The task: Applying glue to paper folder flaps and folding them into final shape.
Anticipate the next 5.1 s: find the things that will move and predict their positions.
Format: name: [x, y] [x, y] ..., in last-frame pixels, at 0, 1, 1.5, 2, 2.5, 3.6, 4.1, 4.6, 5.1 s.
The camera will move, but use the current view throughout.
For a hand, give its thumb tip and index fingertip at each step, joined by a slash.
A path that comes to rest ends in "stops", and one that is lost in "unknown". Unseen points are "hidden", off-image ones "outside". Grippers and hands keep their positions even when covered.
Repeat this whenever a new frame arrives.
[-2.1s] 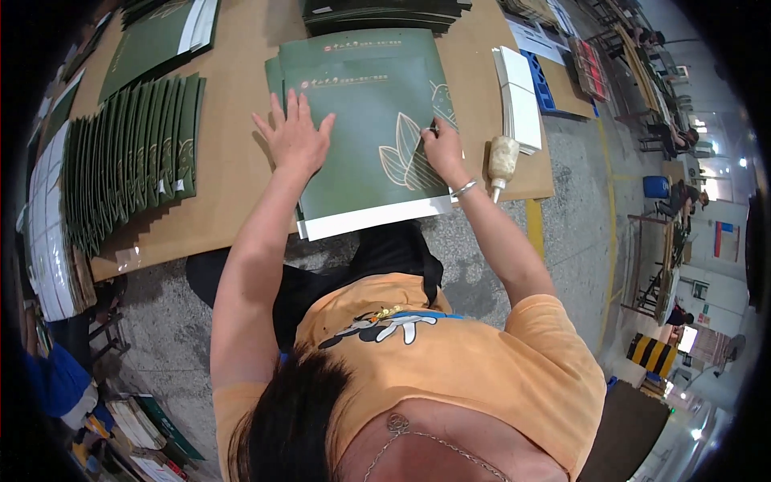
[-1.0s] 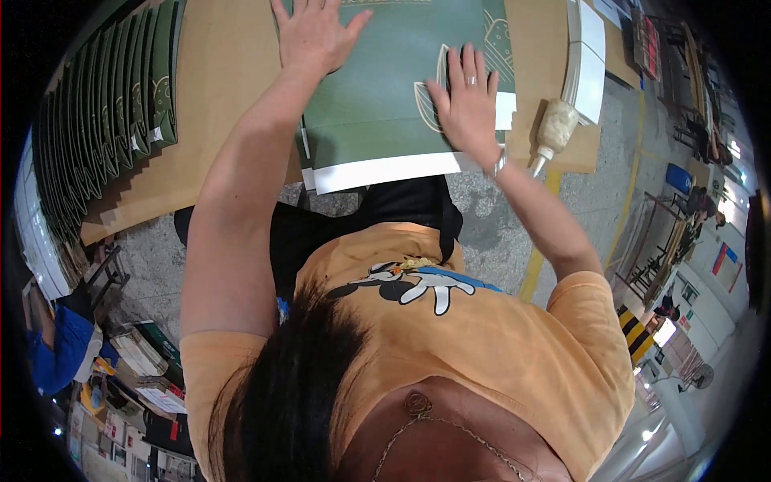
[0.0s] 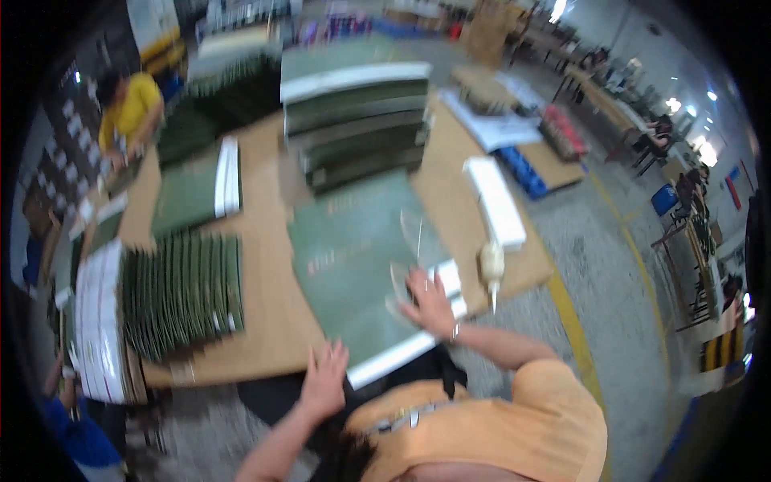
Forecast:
green paper bag with gold leaf print: [367, 307] [380, 309] [379, 307] [382, 309] [383, 307] [378, 294] [370, 286] [374, 282] [366, 285]
left hand: [339, 381]/[345, 351] [340, 380]/[342, 346] [344, 370]/[340, 340] [344, 370]/[328, 338] [347, 367]/[329, 336] [345, 340]/[321, 316] [384, 326]/[363, 299] [386, 322]/[369, 294] [347, 327]/[318, 314]
right hand: [403, 306]/[410, 281] [455, 326]/[437, 314] [456, 325]/[452, 311] [450, 327]/[449, 305] [456, 329]/[452, 316] [432, 300]/[446, 276] [407, 303]/[402, 275] [411, 303]/[404, 276] [417, 293]/[427, 263]

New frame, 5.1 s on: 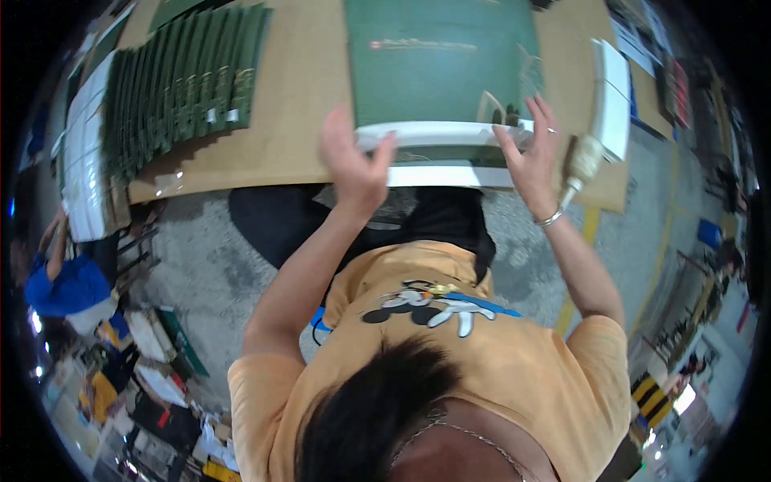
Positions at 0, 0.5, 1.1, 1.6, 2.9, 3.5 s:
green paper bag with gold leaf print: [436, 94] [440, 99] [448, 74] [432, 92] [437, 104] [440, 107]
left hand: [390, 137]/[356, 111] [388, 159]/[372, 171] [393, 154]/[393, 151] [366, 150]/[362, 155] [358, 170]/[356, 171] [410, 133]/[357, 100]
right hand: [494, 133]/[524, 106] [517, 162]/[525, 175] [520, 149]/[535, 148] [507, 153]/[524, 153] [506, 163]/[522, 159] [490, 135]/[534, 115]

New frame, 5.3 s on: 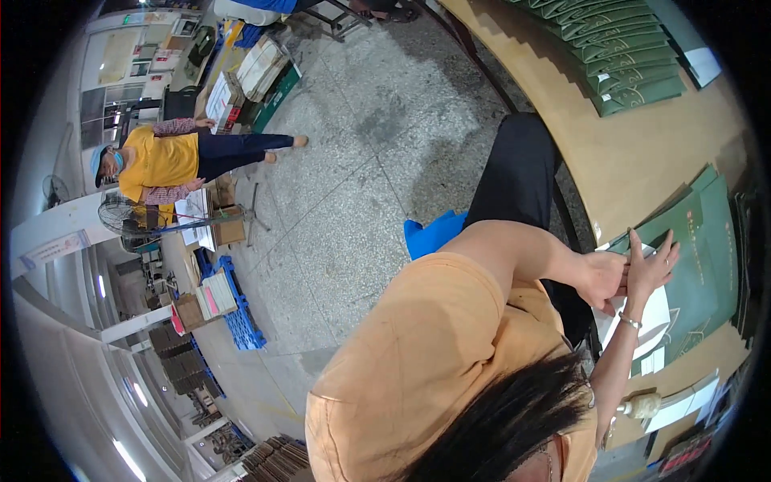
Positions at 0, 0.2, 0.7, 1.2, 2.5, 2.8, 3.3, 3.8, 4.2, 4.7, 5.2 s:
green paper bag with gold leaf print: [675, 277] [670, 271] [658, 285] [658, 273] [654, 276] [655, 274] [654, 273] [660, 279] [659, 276] [669, 266] [672, 268]
left hand: [611, 309]/[631, 283] [607, 313]/[629, 293] [622, 276]/[643, 266] [616, 283]/[647, 255] [593, 273]/[621, 260] [588, 290]/[619, 258] [596, 286]/[619, 257] [595, 253]/[617, 236] [586, 257]/[608, 253] [614, 247]/[626, 227] [620, 236]/[636, 225]
right hand: [631, 232]/[669, 226] [646, 240]/[668, 237] [644, 329]/[668, 329] [624, 310]/[655, 304] [625, 342]/[645, 324] [601, 290]/[626, 274] [620, 329]/[641, 323] [625, 348]/[637, 347] [609, 354]/[624, 344] [638, 330]/[650, 345] [657, 396]/[649, 408]

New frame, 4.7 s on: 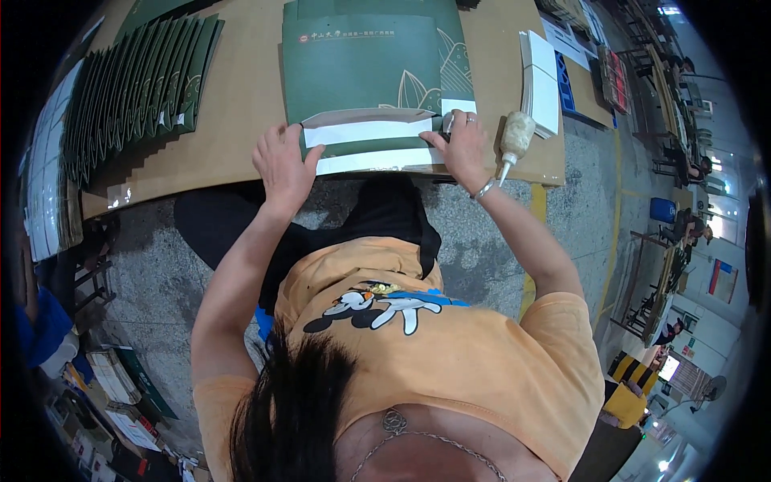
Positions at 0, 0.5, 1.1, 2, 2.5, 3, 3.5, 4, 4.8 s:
plastic glue squeeze bottle: [516, 137] [512, 136] [488, 75] [341, 68] [339, 65] [344, 76] [332, 106] [344, 117] [391, 123]
left hand: [316, 147]/[301, 128] [304, 139]/[298, 118] [312, 137]/[310, 104] [318, 139]/[308, 104] [312, 141]/[307, 108] [308, 146]/[309, 110] [302, 148]/[310, 107] stops
right hand: [425, 131]/[449, 117] [519, 113]/[532, 124] [505, 81]/[494, 69] [343, 80]/[371, 55] [343, 77]/[370, 54] [350, 79]/[376, 62] [338, 109]/[361, 92] [348, 121]/[371, 104] [390, 125]/[410, 109]

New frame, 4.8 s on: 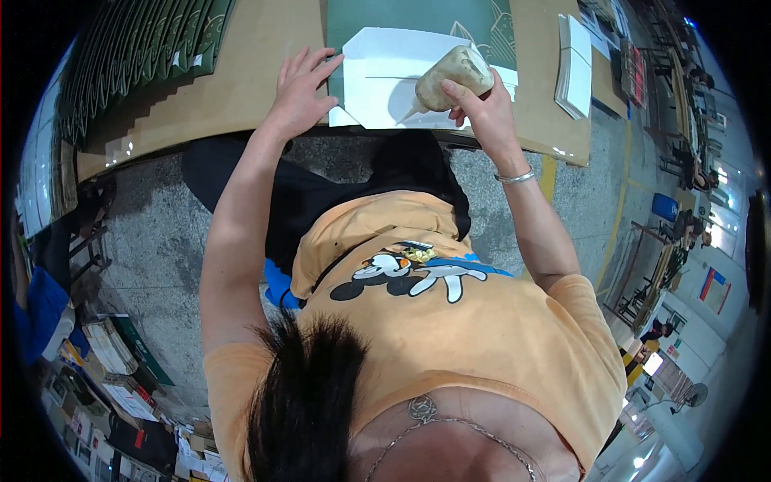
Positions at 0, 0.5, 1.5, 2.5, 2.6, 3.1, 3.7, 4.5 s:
plastic glue squeeze bottle: [452, 81] [495, 95] [536, 101] [542, 57] [541, 57] [543, 51] [551, 123] [570, 124]
left hand: [331, 97]/[343, 55] [324, 97]/[339, 55] [324, 98]/[337, 55] [325, 101]/[337, 57] [325, 101]/[336, 57] [326, 101]/[337, 58] [330, 69]/[333, 37] [324, 96]/[342, 84]
right hand: [445, 83]/[460, 71] [486, 94]/[500, 89] [534, 98]/[544, 97] [537, 53]/[548, 56] [535, 53]/[547, 56] [533, 47]/[544, 51] [555, 104]/[552, 123] [471, 122]/[460, 97]

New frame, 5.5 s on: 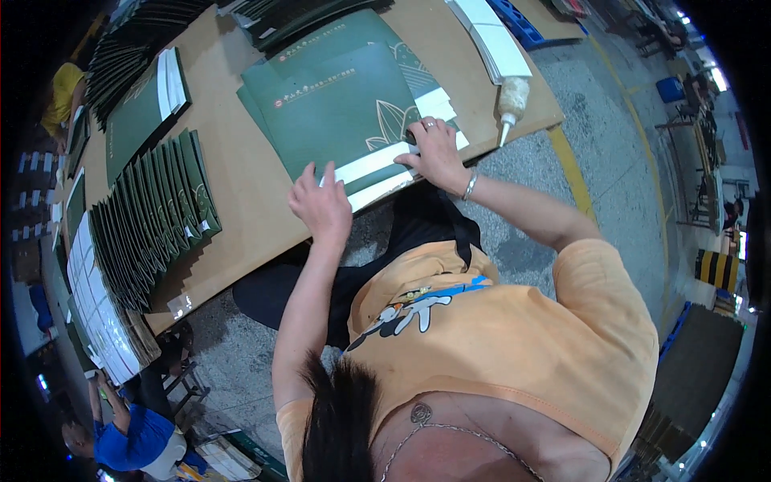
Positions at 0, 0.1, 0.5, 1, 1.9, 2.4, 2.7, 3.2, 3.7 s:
green paper bag with gold leaf print: [340, 120] [327, 116] [340, 111] [314, 106] [177, 170] [198, 185] stops
green paper bag with gold leaf print: [379, 190] [379, 190] [379, 190] [379, 190] [379, 190] [379, 190] [379, 190] [328, 131] [318, 162]
left hand: [338, 184]/[326, 165] [336, 184]/[330, 162] [375, 178]/[342, 159] [239, 173]/[214, 161] [211, 191]/[205, 186] [353, 198]/[316, 181] [352, 207]/[317, 189] [287, 199]/[274, 184] [356, 170]/[240, 174]
right hand: [400, 159]/[412, 131] [392, 156]/[402, 115] [401, 148]/[424, 116] [374, 102]/[380, 48] [198, 200]/[202, 179] [317, 115]/[322, 85] [298, 94]/[298, 76] [253, 53]/[265, 48] [236, 65]/[254, 75]

